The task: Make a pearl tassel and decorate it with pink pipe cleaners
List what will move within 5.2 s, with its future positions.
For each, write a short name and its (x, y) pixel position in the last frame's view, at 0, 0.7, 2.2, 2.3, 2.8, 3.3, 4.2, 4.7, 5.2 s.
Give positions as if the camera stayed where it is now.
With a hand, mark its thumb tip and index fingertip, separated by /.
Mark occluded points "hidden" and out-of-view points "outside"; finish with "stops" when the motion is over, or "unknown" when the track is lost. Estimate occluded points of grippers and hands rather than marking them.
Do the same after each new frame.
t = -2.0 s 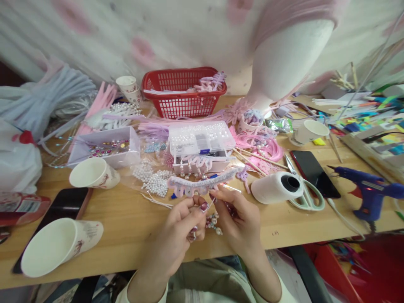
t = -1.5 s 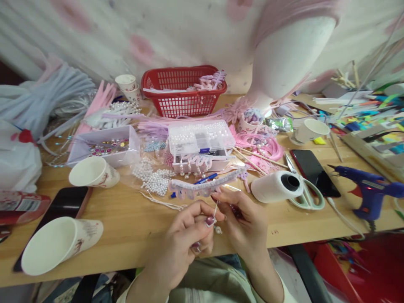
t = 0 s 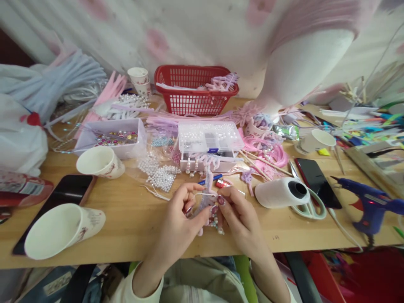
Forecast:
pink and lilac looped pipe cleaner ornament: (207, 197) (202, 205) (216, 181) (224, 181) (217, 187) (219, 198) (206, 201) (205, 223) (208, 214)
pearl bead strand on white thread: (217, 197) (217, 197) (224, 192) (229, 189) (227, 197) (225, 207) (224, 204) (218, 216) (222, 201)
left hand: (214, 206)/(202, 192) (210, 185)/(205, 206) (204, 191)/(207, 191) (208, 192)/(212, 195) (233, 226)/(239, 242) (219, 188)/(227, 198) (219, 207)/(212, 175) (218, 174)/(226, 170) (219, 274)/(215, 194)
right hand: (220, 199)/(216, 206) (219, 202)/(217, 200) (232, 188)/(230, 204) (236, 188)/(232, 199) (220, 200)/(218, 210) (227, 208)/(222, 217) (225, 197)/(224, 212) (214, 216)/(222, 231) (223, 199)/(222, 215)

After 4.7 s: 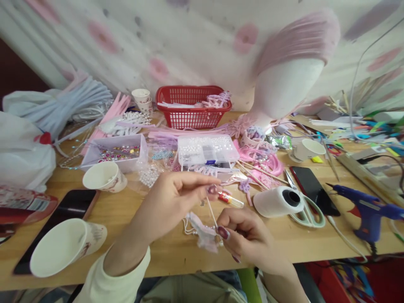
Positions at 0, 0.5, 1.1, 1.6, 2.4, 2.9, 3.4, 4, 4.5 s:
pink and lilac looped pipe cleaner ornament: (205, 233) (207, 224) (203, 210) (203, 212) (200, 223) (197, 215) (195, 206) (194, 204) (198, 193)
pearl bead strand on white thread: (216, 226) (220, 211) (216, 218) (215, 218) (208, 222) (208, 215) (208, 217) (209, 213) (210, 206)
left hand: (214, 185)/(221, 182) (219, 287)/(213, 205) (204, 220)/(214, 222) (212, 218)/(213, 218) (196, 219)/(205, 223) (197, 214)/(202, 216) (203, 212)/(203, 216) (202, 210)/(205, 214) (199, 206)/(204, 204)
right hand: (212, 227)/(221, 242) (221, 209)/(220, 225) (218, 210)/(222, 226) (214, 208)/(218, 222) (205, 216)/(209, 225) (206, 209)/(211, 214) (209, 209)/(210, 216) (211, 208)/(211, 214) (213, 202)/(210, 210)

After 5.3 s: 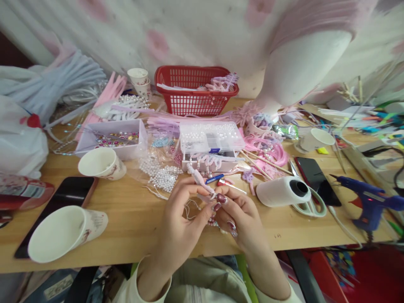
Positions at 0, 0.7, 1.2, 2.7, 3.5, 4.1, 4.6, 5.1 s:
pink and lilac looped pipe cleaner ornament: (201, 181) (199, 180) (202, 184) (200, 182) (206, 194) (206, 222) (209, 219) (207, 198)
pearl bead strand on white thread: (215, 200) (214, 195) (214, 191) (216, 191) (220, 194) (216, 204) stops
left hand: (211, 200)/(208, 197) (212, 198)/(206, 195) (194, 199)/(196, 207) (209, 196)/(212, 201) (202, 198)/(207, 200) (209, 204)/(210, 228) (205, 218)/(206, 234) (190, 200)/(194, 212)
right hand: (219, 192)/(214, 200) (218, 188)/(213, 197) (217, 186)/(214, 194) (221, 187)/(216, 195) (229, 187)/(225, 197) (219, 194)/(225, 226) (221, 193)/(228, 222) (219, 199)/(225, 223)

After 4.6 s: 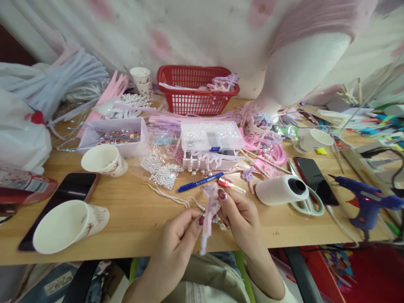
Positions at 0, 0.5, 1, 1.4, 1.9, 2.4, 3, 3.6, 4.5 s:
pink and lilac looped pipe cleaner ornament: (209, 215) (207, 193) (211, 183) (213, 205) (211, 205) (220, 219) (215, 194) (222, 186) (210, 211)
pearl bead strand on white thread: (217, 200) (216, 200) (209, 210) (222, 202) (222, 195) (218, 196) (224, 191) (217, 201) (218, 209)
left hand: (205, 214)/(206, 229) (191, 195)/(194, 207) (196, 191)/(191, 212) (216, 205)/(194, 214) (213, 206)/(200, 214) (204, 194)/(191, 211) (199, 201)/(189, 229) (211, 192)/(197, 228) (210, 207)/(207, 178)
right hand: (221, 190)/(227, 218) (219, 195)/(224, 219) (216, 208)/(211, 219) (229, 187)/(222, 209) (226, 185)/(216, 199) (222, 185)/(220, 205) (235, 183)/(231, 199) (221, 198)/(215, 214) (218, 196)/(223, 217)

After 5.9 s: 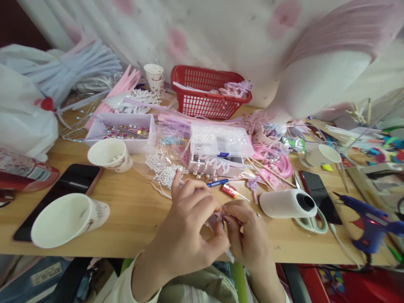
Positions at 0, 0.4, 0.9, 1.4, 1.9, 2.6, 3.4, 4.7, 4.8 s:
pink and lilac looped pipe cleaner ornament: (216, 221) (218, 227) (219, 225) (215, 216) (218, 211) (215, 184) (216, 197) (211, 210) (211, 217)
pearl bead strand on white thread: (223, 215) (230, 217) (223, 215) (220, 215) (223, 206) (220, 202) (213, 205) (212, 213) (214, 215)
left hand: (214, 222)/(217, 225) (217, 223)/(219, 226) (213, 218)/(216, 215) (209, 211)/(214, 209) (209, 204)/(217, 202) (211, 201)/(216, 208) (207, 205)/(215, 213) (179, 183)/(162, 207) (173, 181)/(159, 205)
right hand: (226, 212)/(220, 214) (227, 215)/(223, 221) (226, 206)/(222, 218) (224, 201)/(219, 212) (227, 201)/(222, 209) (224, 197)/(218, 206) (213, 204)/(212, 207) (218, 206)/(218, 222) (221, 207)/(223, 227)

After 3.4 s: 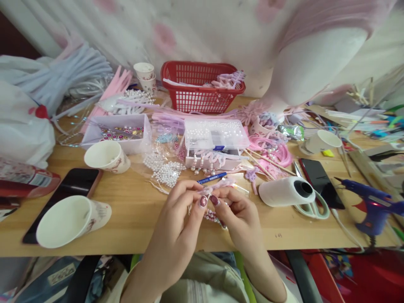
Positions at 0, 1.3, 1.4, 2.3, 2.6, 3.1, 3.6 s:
pink and lilac looped pipe cleaner ornament: (211, 190) (207, 203) (207, 210) (217, 230) (222, 226) (221, 215) (200, 210)
pearl bead strand on white thread: (209, 198) (208, 205) (210, 207) (214, 205) (218, 203) (227, 209) (212, 215)
left hand: (203, 198)/(212, 206) (173, 178)/(158, 202) (167, 177)/(155, 201) (211, 194)/(214, 204) (214, 191)/(214, 205) (218, 208)/(209, 220) (191, 205)/(187, 230)
right hand: (209, 196)/(208, 200) (216, 199)/(216, 215) (218, 199)/(221, 219) (218, 193)/(223, 221) (223, 189)/(226, 215) (229, 189)/(230, 216) (220, 209)/(211, 225)

